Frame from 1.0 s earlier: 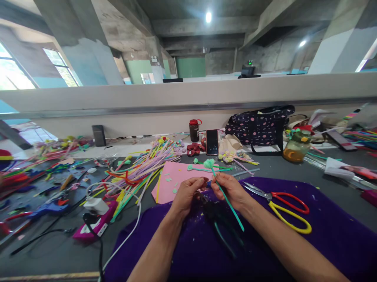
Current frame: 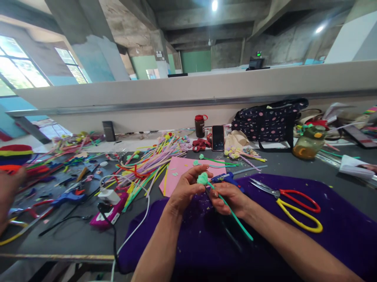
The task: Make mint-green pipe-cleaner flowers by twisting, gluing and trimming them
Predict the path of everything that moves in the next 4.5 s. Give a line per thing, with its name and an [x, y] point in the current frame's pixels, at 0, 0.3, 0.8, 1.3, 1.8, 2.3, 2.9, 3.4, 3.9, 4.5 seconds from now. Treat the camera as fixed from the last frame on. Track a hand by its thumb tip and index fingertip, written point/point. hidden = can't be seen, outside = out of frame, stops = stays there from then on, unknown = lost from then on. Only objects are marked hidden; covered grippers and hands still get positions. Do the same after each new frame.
mint-green pipe-cleaner flower with long stem: [207, 183] [207, 182] [207, 182] [210, 181] [210, 181] [209, 178] [209, 177] [211, 177] [212, 182] [213, 173]
left hand: [205, 189]/[206, 170] [206, 187]/[206, 175] [207, 184]/[205, 177] [213, 188]/[214, 171] [210, 179]/[209, 177] [209, 179]/[210, 170] [212, 182]/[209, 167] [216, 183]/[215, 180] [223, 195]/[219, 175] [217, 180]/[218, 179]
right hand: [215, 190]/[215, 196] [214, 189]/[215, 196] [215, 186]/[212, 195] [213, 183]/[216, 192] [214, 184]/[212, 192] [213, 183]/[215, 191] [214, 183]/[215, 190] [214, 182]/[214, 190] [219, 177]/[218, 186] [218, 175]/[217, 187]

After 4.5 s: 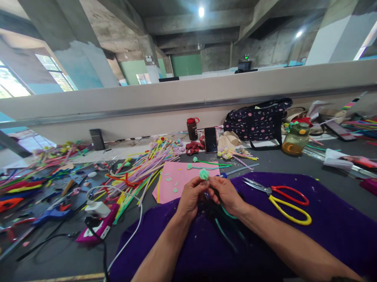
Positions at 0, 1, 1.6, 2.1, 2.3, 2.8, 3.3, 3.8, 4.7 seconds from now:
mint-green pipe-cleaner flower with long stem: [205, 176] [203, 176] [210, 181] [215, 188] [216, 187] [217, 184] [214, 184] [205, 176] [205, 175]
left hand: [209, 183]/[211, 181] [206, 181]/[208, 180] [207, 187]/[208, 192] [208, 195]/[211, 199] [208, 196]/[212, 201] [209, 191]/[211, 195] [208, 189]/[210, 194] [203, 180]/[204, 188] [202, 180]/[204, 187]
right hand: [210, 178]/[210, 190] [206, 184]/[207, 190] [215, 192]/[207, 172] [213, 198]/[210, 189] [214, 196]/[212, 191] [215, 190]/[213, 189] [218, 169]/[216, 169] [221, 166]/[224, 176] [236, 195]/[231, 189]

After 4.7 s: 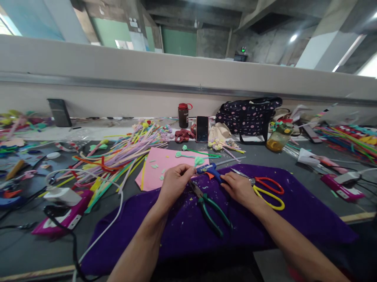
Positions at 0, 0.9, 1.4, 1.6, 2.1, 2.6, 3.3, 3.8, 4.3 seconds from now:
mint-green pipe-cleaner flower with long stem: [197, 164] [186, 163] [199, 166] [203, 168] [247, 138] [196, 170] [202, 174] stops
left hand: [195, 169]/[196, 176] [187, 165]/[191, 166] [200, 166]/[202, 172] [203, 168]/[207, 175] [197, 165]/[199, 179] [205, 173]/[200, 162] [204, 172]/[203, 170] [207, 176]/[204, 170] [206, 175]/[205, 170]
right hand: [224, 185]/[220, 179] [202, 155]/[204, 168] [204, 166]/[201, 172] [204, 166]/[204, 172] [247, 144]/[247, 141] [203, 172]/[202, 174] [208, 176]/[205, 177] stops

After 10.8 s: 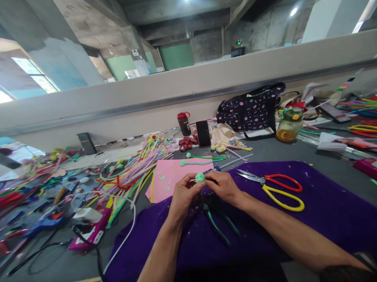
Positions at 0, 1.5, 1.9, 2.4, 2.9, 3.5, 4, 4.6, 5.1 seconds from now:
right hand: [205, 183]/[200, 181] [205, 183]/[208, 193] [203, 184]/[207, 190] [206, 183]/[206, 186] [206, 181]/[212, 191] [204, 185]/[204, 190] [206, 184]/[205, 191] [205, 187]/[203, 190] [203, 186]/[204, 193]

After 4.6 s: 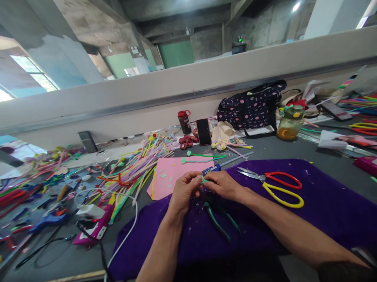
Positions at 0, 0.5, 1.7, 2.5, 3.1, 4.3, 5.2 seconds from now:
mint-green pipe-cleaner flower with long stem: [203, 179] [203, 180] [201, 180] [202, 179] [203, 180] [202, 180] [206, 170]
left hand: [202, 178]/[202, 176] [201, 179]/[202, 177] [204, 181]/[207, 176] [200, 176]/[202, 176] [203, 176]/[204, 180] [209, 185]/[207, 175] [203, 179]/[205, 173]
right hand: [205, 184]/[203, 187] [204, 183]/[205, 190] [206, 183]/[207, 189] [206, 183]/[205, 183] [206, 184]/[209, 188] [205, 182]/[207, 188] [207, 174]/[207, 178]

